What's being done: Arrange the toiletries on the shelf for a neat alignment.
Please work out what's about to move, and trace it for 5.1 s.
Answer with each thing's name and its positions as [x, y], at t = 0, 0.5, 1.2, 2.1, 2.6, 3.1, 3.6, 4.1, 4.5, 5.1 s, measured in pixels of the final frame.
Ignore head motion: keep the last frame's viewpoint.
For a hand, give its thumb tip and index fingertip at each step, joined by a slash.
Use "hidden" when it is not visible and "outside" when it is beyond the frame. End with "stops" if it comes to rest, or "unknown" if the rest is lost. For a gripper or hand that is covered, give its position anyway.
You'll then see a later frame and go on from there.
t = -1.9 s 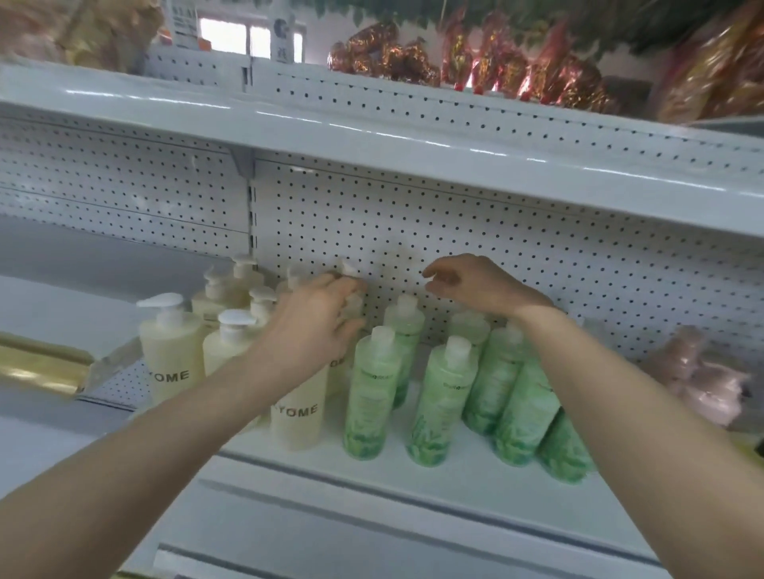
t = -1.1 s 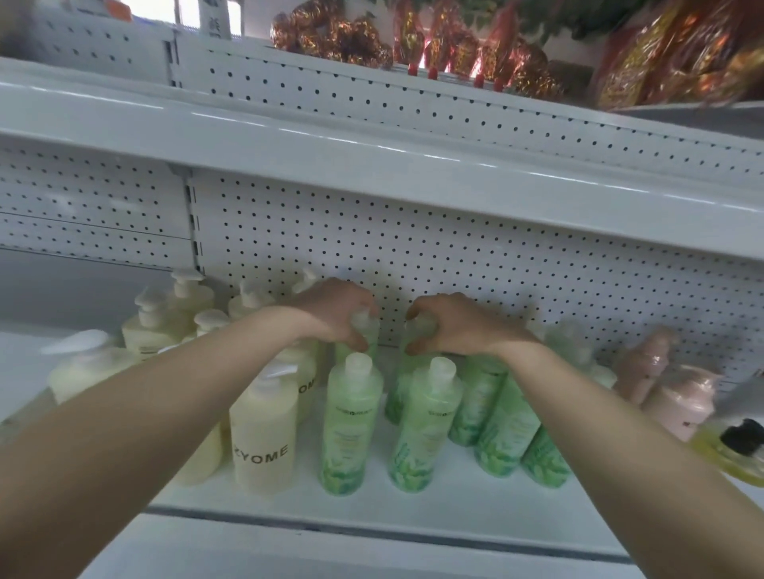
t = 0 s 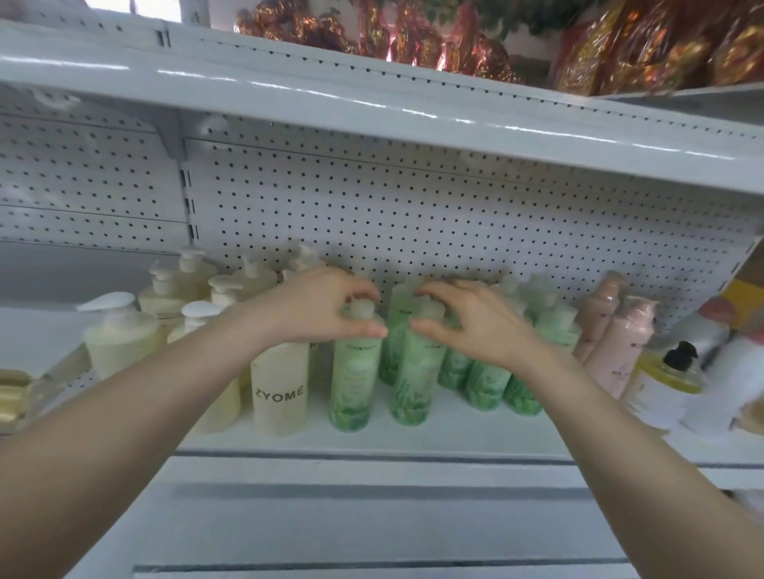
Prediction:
green bottle with clear cap: [418, 365] [413, 369] [414, 366] [414, 366] [414, 366] [411, 367] [409, 366] [403, 372] stops
green bottle with clear cap: [368, 301] [380, 306] [380, 306] [387, 307] [450, 318] stops
green bottle with clear cap: [395, 331] [395, 331] [395, 331] [395, 331] [395, 331] hidden hidden hidden [426, 295] [425, 295]
green bottle with clear cap: [455, 364] [455, 364] [455, 364] [452, 325] [476, 304] stops
green bottle with clear cap: [487, 380] [487, 380] [487, 380] [487, 380] [492, 357] [471, 367] [459, 371] [466, 371] stops
left hand: [386, 331]/[381, 299] [362, 354]/[378, 299] [402, 281]/[393, 265] [363, 281]/[368, 272] [434, 284]/[426, 274] [442, 337]/[440, 303] [442, 337]/[439, 300] [457, 296]/[443, 292] [437, 294]/[437, 273] [429, 302]/[433, 282]
right hand: [411, 323]/[415, 292] [405, 355]/[408, 304] [472, 295]/[464, 267] [440, 308]/[438, 282] [498, 323]/[496, 304] [477, 355]/[468, 311] [463, 358]/[455, 305] [495, 290]/[488, 268] [511, 316]/[493, 281] [482, 315]/[480, 274]

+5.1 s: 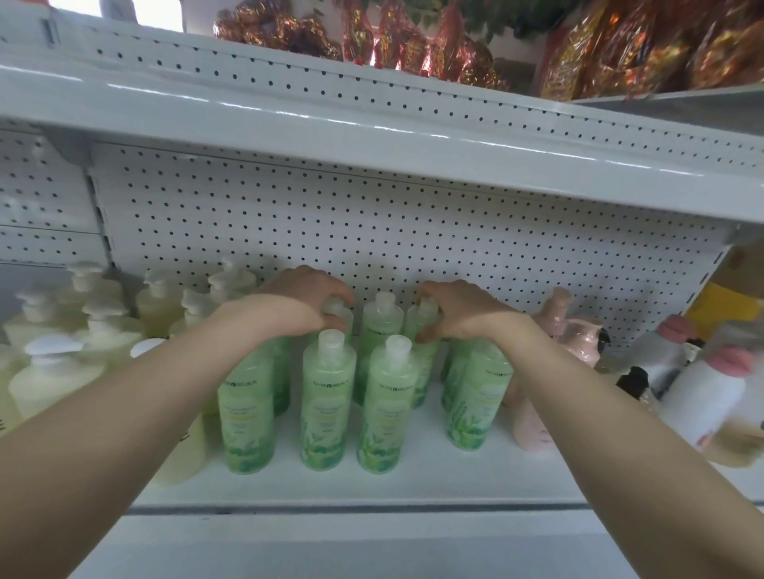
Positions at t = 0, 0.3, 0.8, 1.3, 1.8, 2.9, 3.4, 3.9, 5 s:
green bottle with clear cap: [477, 393] [477, 393] [477, 393] [477, 393] [477, 390] [444, 414] [444, 414] [441, 415] [438, 419]
green bottle with clear cap: [419, 349] [422, 347] [426, 350] [434, 325] stops
green bottle with clear cap: hidden hidden hidden [469, 353] [469, 353] [469, 353] [480, 368] [491, 411] [488, 410]
left hand: [348, 326]/[357, 303] [348, 326]/[357, 303] [349, 324]/[358, 299] [363, 302]/[369, 279] [411, 393]/[420, 338] [435, 392]/[434, 327] [452, 394]/[444, 345] [458, 399]/[425, 364] [441, 317]/[423, 303]
right hand: [413, 339]/[418, 291] [415, 330]/[418, 294] [419, 322]/[419, 297] [462, 285]/[461, 281] [479, 376]/[486, 338] [496, 334]/[483, 295] [488, 359]/[481, 323] [507, 399]/[488, 347] [483, 331]/[472, 304]

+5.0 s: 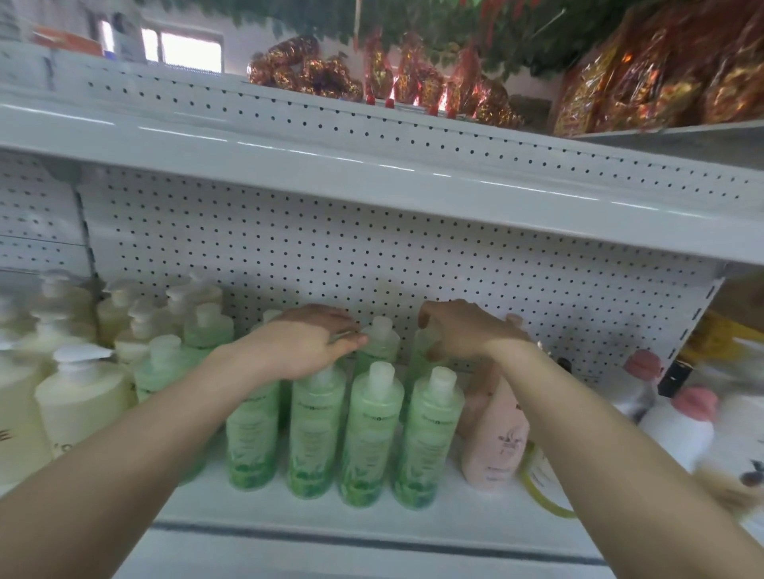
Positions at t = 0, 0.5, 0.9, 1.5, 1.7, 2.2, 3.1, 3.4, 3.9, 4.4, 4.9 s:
pink pump bottle: [477, 388] [477, 388] [477, 388] [477, 388] [477, 388] [550, 345] [507, 341] [492, 338] [476, 351] stops
left hand: [369, 337]/[364, 323] [363, 339]/[360, 331] [384, 426]/[385, 350] [383, 420]/[385, 345] [449, 394]/[437, 332] [545, 403]/[508, 353] [525, 421]/[521, 385] [532, 429]/[520, 380] [458, 424]/[447, 363] [454, 421]/[443, 365] [483, 405]/[463, 332]
right hand: [429, 355]/[423, 328] [424, 359]/[414, 331] [420, 383]/[422, 354] [438, 408]/[435, 347] [551, 313]/[534, 284] [511, 348]/[500, 324] [494, 361]/[491, 329] [494, 362]/[483, 328] [534, 355]/[512, 349] [502, 433]/[497, 378] [597, 373]/[585, 339]

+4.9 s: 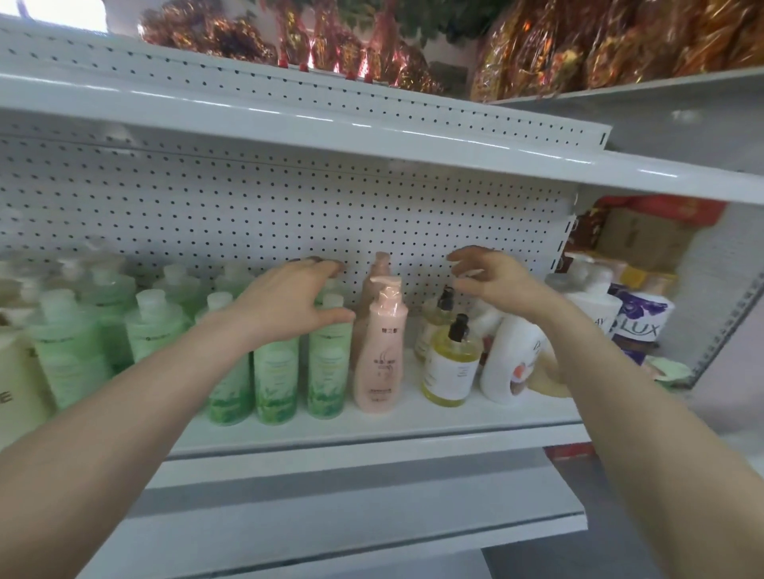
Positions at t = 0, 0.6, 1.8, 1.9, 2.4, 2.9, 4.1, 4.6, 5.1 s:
yellow bottle with black pump: [450, 367] [452, 369] [434, 372] [434, 371] [437, 371] [440, 375] [457, 373] stops
yellow bottle with black pump: [437, 322] [452, 305] [436, 318] [435, 317] [435, 316] [444, 316] stops
white Dove bottle with pink pump: [511, 358] [511, 358] [511, 358] [511, 358] [511, 358] [511, 358] [532, 348] [524, 344] [523, 347]
left hand: [358, 313]/[346, 263] [470, 354]/[463, 304] [467, 394]/[433, 356] [467, 394]/[432, 358] [460, 401]/[427, 364] [402, 433]/[383, 387] [511, 290]/[497, 277] [504, 309]/[498, 297] [496, 300]/[485, 269]
right hand: [452, 284]/[446, 260] [447, 307]/[441, 292] [431, 315]/[424, 286] [435, 323]/[426, 288] [438, 300]/[430, 278] [444, 386]/[443, 324] [542, 304]/[536, 292] [540, 302]/[535, 289] [525, 338]/[530, 302]

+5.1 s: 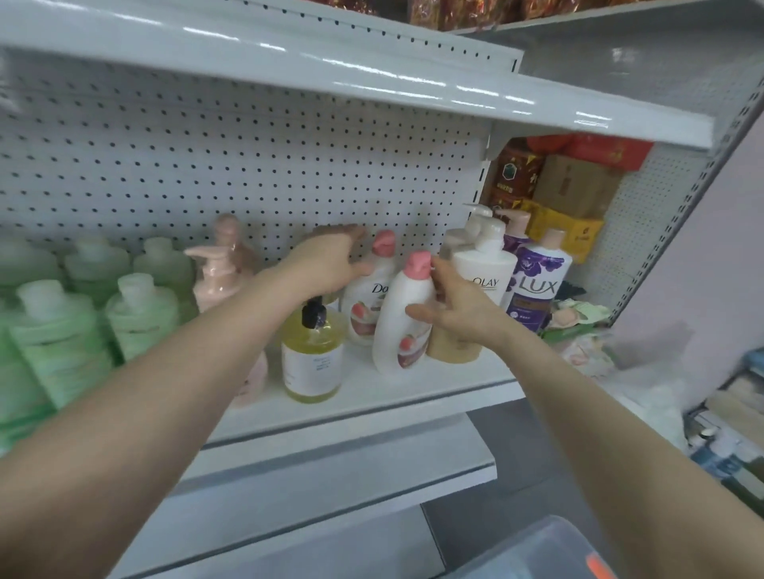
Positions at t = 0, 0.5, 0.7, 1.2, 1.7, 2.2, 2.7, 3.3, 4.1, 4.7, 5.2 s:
white Dove bottle with pink pump: [403, 319] [404, 334] [402, 333] [406, 332] [401, 332] [403, 331] [393, 331] [393, 331] [393, 331] [402, 329] [409, 329]
Olay pump bottle: [480, 284] [480, 284] [480, 284] [480, 284] [475, 301] [471, 305] [463, 307] [463, 307] [463, 307] [468, 306] [480, 305]
Olay pump bottle: [461, 240] [461, 240] [461, 240] [461, 240] [461, 240] [461, 240] [461, 240] [471, 237] [427, 252] [427, 232] [427, 232]
left hand: [373, 266]/[365, 229] [328, 368]/[337, 311] [310, 380]/[328, 334] [406, 296]/[392, 229] [436, 310]/[423, 267] [432, 313]/[428, 270] [460, 236]/[442, 215] [481, 224]/[481, 211] [451, 216]/[428, 192] [411, 275]/[409, 258] [414, 272]/[412, 248]
right hand: [407, 309]/[417, 265] [392, 287]/[414, 273] [388, 283]/[414, 273] [495, 237]/[526, 211] [474, 275]/[488, 249] [481, 285]/[477, 250] [511, 235]/[499, 203] [526, 262]/[509, 252] [518, 238]/[503, 225] [456, 260]/[471, 245] [470, 261]/[480, 244]

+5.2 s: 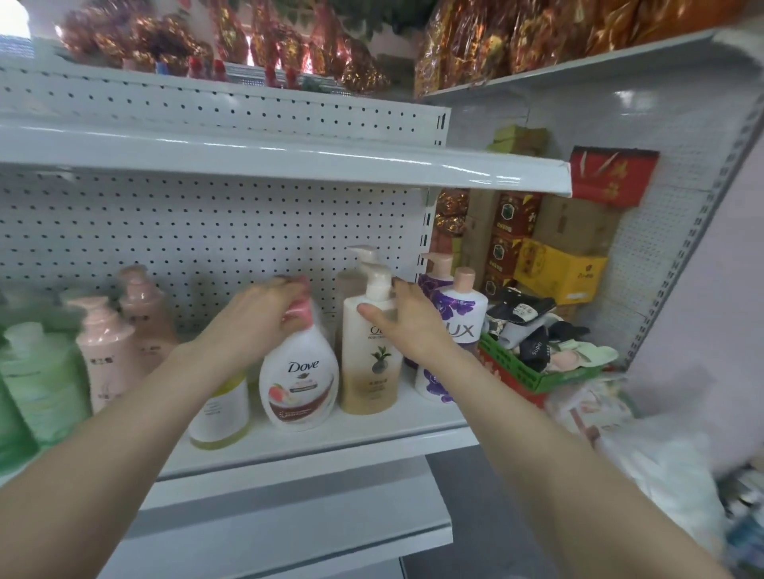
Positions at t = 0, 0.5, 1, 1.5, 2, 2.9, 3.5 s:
white Dove bottle with pink pump: [298, 374] [315, 367] stops
Olay pump bottle: [371, 350] [422, 347] stops
purple Lux pump bottle: [454, 328] [467, 343] [456, 339] [448, 343] stops
purple Lux pump bottle: [434, 276] [434, 276] [434, 276] [445, 280] [456, 283] [415, 284] [436, 282]
left hand: [303, 317]/[307, 293] [464, 343]/[450, 305] [453, 374]/[433, 345] [454, 387]/[425, 346] [413, 318]/[413, 274] [397, 328]/[390, 276] [384, 343]/[385, 302]
right hand: [363, 305]/[386, 287] [473, 291]/[478, 263] [460, 311]/[457, 275] [456, 310]/[445, 275] [453, 258]/[454, 241] [430, 269]/[422, 258] [443, 314]/[437, 269]

